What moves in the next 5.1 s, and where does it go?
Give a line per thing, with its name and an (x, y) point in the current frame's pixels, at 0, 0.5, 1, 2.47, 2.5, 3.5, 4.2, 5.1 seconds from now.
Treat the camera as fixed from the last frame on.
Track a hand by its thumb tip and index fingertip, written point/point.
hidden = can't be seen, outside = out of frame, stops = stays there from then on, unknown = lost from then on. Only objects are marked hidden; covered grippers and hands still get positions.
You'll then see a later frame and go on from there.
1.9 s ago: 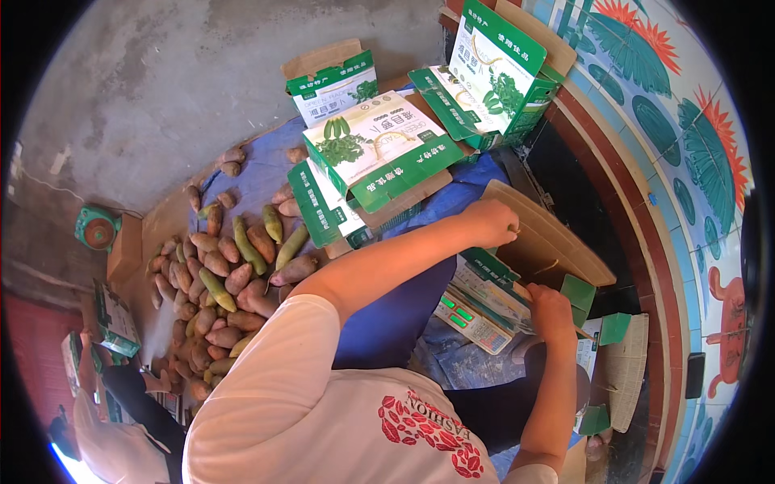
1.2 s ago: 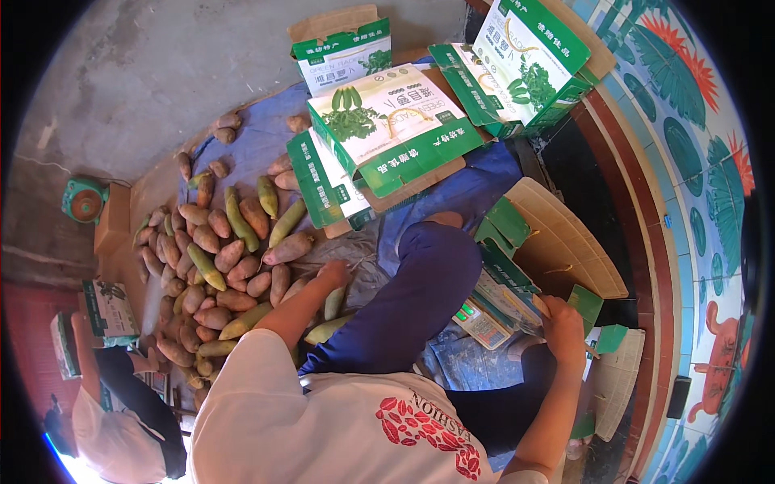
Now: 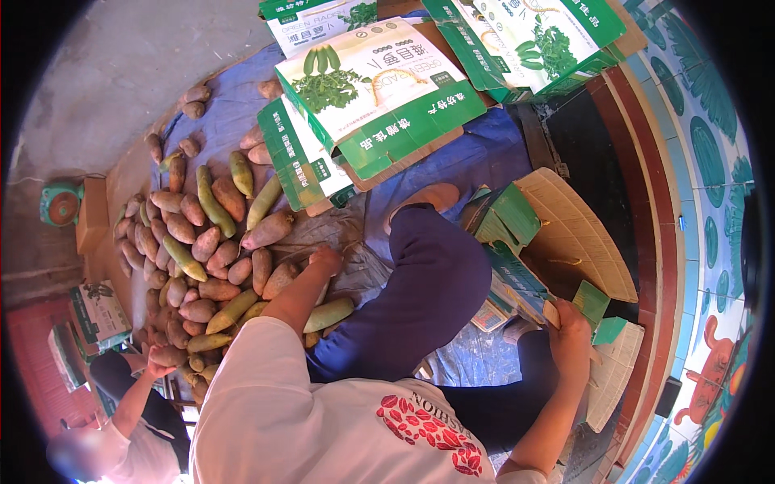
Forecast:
green radish: (322, 290) (337, 264) (395, 186) hidden hidden hidden hidden hidden
brown sweet potato: (280, 278) (280, 278) (280, 278) (280, 278) (280, 278) hidden hidden (341, 208)
left hand: (338, 260)/(332, 255) (341, 243)/(338, 253) (337, 153)/(341, 185) (329, 217)/(329, 214) (317, 226)/(317, 224) (297, 285)/(297, 260) (294, 280)/(294, 264) (346, 222)/(322, 186)
right hand: (555, 320)/(558, 301) (552, 320)/(551, 300) (544, 315)/(540, 301) (548, 307)/(547, 296) (549, 306)/(547, 296) (561, 312)/(561, 290) (560, 302)/(565, 284) (550, 306)/(550, 290)

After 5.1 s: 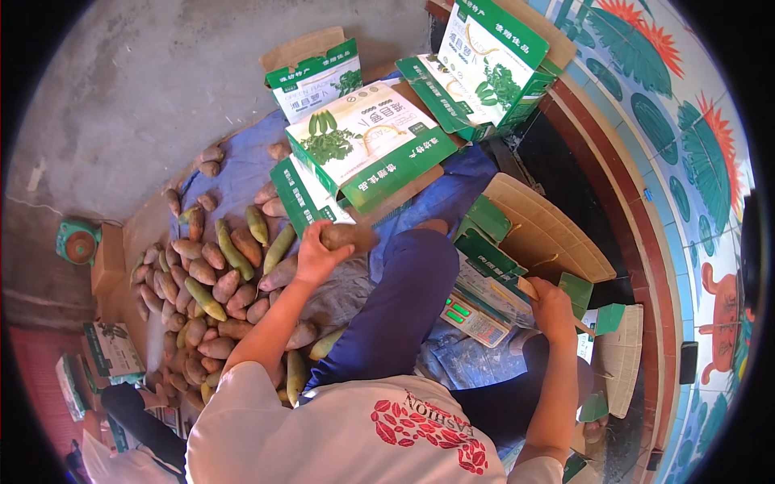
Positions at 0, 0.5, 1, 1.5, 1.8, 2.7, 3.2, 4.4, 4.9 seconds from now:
brown sweet potato: (348, 237) (509, 215) (516, 244) hidden hidden hidden hidden hidden hidden
thick green radish: (326, 344) (326, 344) (326, 344) (326, 344) (326, 344) hidden hidden (433, 176) (518, 246)
left hand: (352, 251)/(331, 224) (495, 224)/(485, 174) (507, 244)/(512, 216) (364, 246)/(364, 237) (328, 328)/(328, 322) (357, 348)/(364, 342) (347, 348)/(349, 343) (404, 189)/(384, 154) (515, 245)/(522, 214)
right hand: (536, 297)/(533, 282) (531, 293)/(528, 285) (530, 289)/(527, 284) (534, 291)/(533, 286) (536, 294)/(536, 286) (542, 303)/(538, 284) (543, 305)/(540, 286) (523, 294)/(523, 288) (519, 291)/(516, 288)

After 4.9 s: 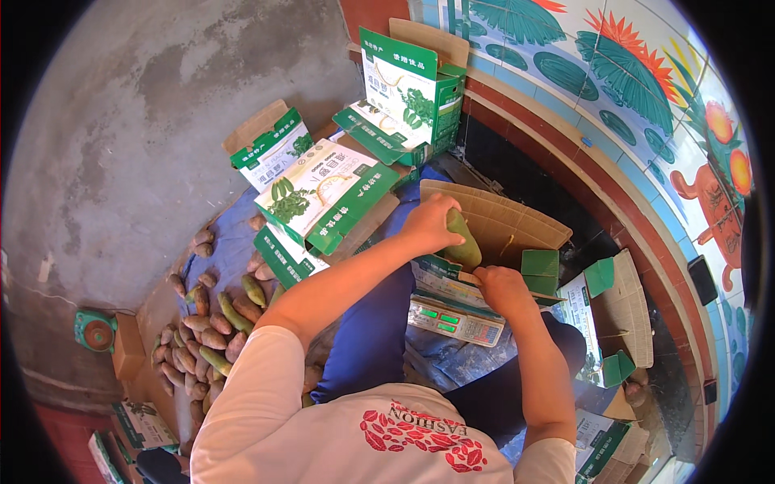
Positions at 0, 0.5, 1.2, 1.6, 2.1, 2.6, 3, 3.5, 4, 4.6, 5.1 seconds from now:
thick green radish: (461, 240) (474, 258) stops
reddish sweet potato: (283, 357) (283, 357) (283, 357) (283, 357) (283, 357) (283, 357) (283, 357) (282, 349) (291, 347) (304, 344) (311, 247)
left hand: (460, 240)/(457, 211) (435, 211)/(435, 194) (313, 329)/(312, 328) (316, 360)/(314, 359) (313, 382)/(308, 375) (322, 403)/(309, 391) (324, 409)/(313, 401) (299, 369)/(287, 355) (307, 361)/(292, 349) (323, 359)/(309, 343) (313, 265)/(293, 244)
right hand: (482, 282)/(481, 279) (489, 278)/(487, 278) (476, 282)/(480, 268) (486, 263)/(492, 257) (480, 280)/(486, 265) (483, 274)/(494, 262) (484, 276)/(497, 264) (495, 277)/(505, 267) (500, 279)/(513, 269) (489, 274)/(500, 264) (469, 300)/(479, 286)

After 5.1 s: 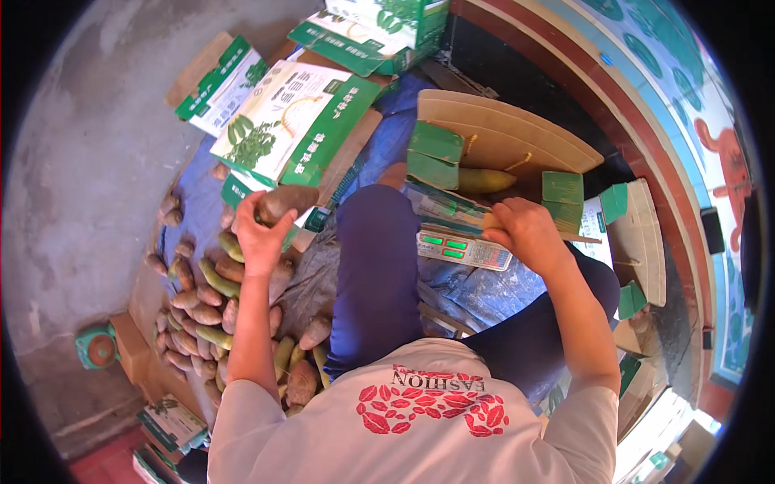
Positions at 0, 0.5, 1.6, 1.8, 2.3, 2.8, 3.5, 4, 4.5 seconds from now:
reddish sweet potato: (288, 202) (489, 157) hidden hidden hidden hidden hidden hidden hidden
green radish: (322, 364) hidden hidden hidden hidden hidden (317, 345) (281, 205) (476, 162)
left hand: (294, 214)/(265, 195) (478, 166)/(462, 120) (316, 340)/(310, 328) (323, 352)/(317, 343) (332, 368)/(319, 357) (319, 365)/(313, 372) (325, 338)/(318, 339) (281, 223)/(260, 210) (445, 183)/(446, 138)
right hand: (492, 237)/(502, 220) (483, 237)/(496, 222) (492, 224)/(502, 205) (490, 224)/(500, 205) (495, 225)/(503, 203) (497, 223)/(507, 201) (493, 220)/(507, 207) (488, 234)/(493, 209) (486, 233)/(494, 218)

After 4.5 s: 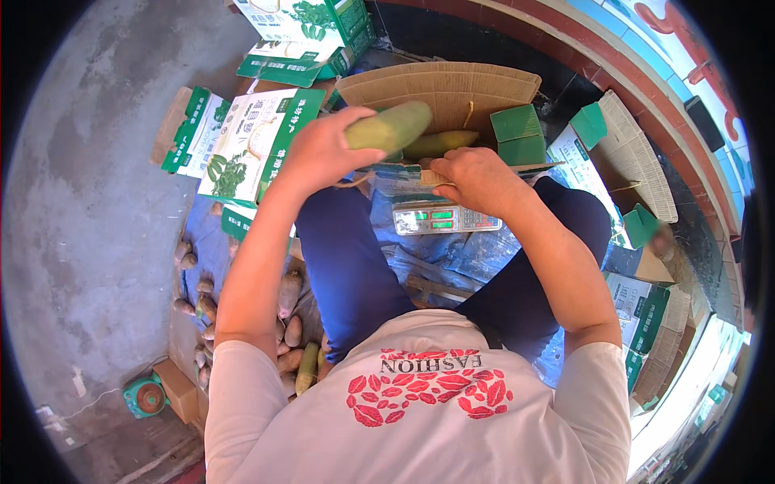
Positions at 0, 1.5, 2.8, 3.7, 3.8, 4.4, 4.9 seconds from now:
brown sweet potato: (323, 329) (323, 329) hidden hidden hidden (322, 294) (297, 263)
left hand: (376, 157)/(369, 117) (348, 338)/(340, 328) (359, 335)/(358, 326) (368, 353)/(367, 339) (366, 350)/(364, 337) (344, 306)/(335, 293) (336, 292)/(327, 286)
right hand: (440, 192)/(446, 175) (452, 173)/(449, 162) (472, 175)/(459, 155) (468, 176)/(455, 154) (465, 174)/(453, 153) (452, 169)/(448, 156) (439, 182)/(442, 164)

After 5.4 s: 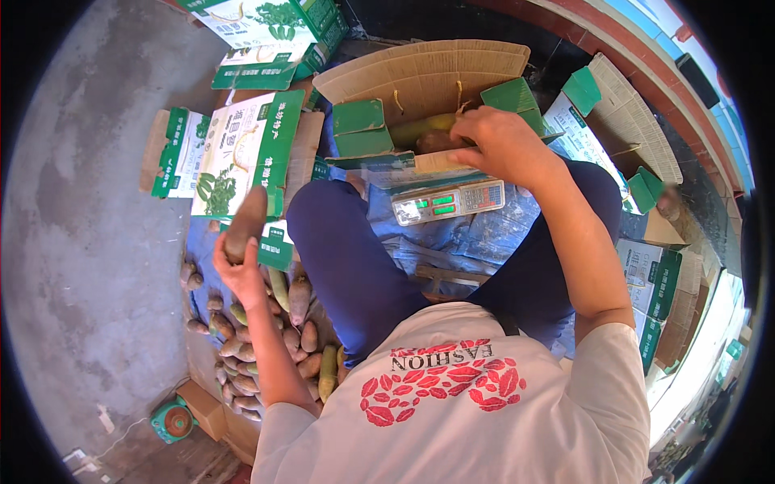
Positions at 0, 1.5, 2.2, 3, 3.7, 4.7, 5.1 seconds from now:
green radish: hidden hidden hidden hidden hidden (345, 331) (313, 319)
left hand: (253, 241)/(226, 234) (308, 261)/(300, 253) (390, 361)/(379, 349) (412, 366)/(404, 359) (400, 372)/(394, 368) (342, 332)/(321, 325) (314, 322)/(292, 317)

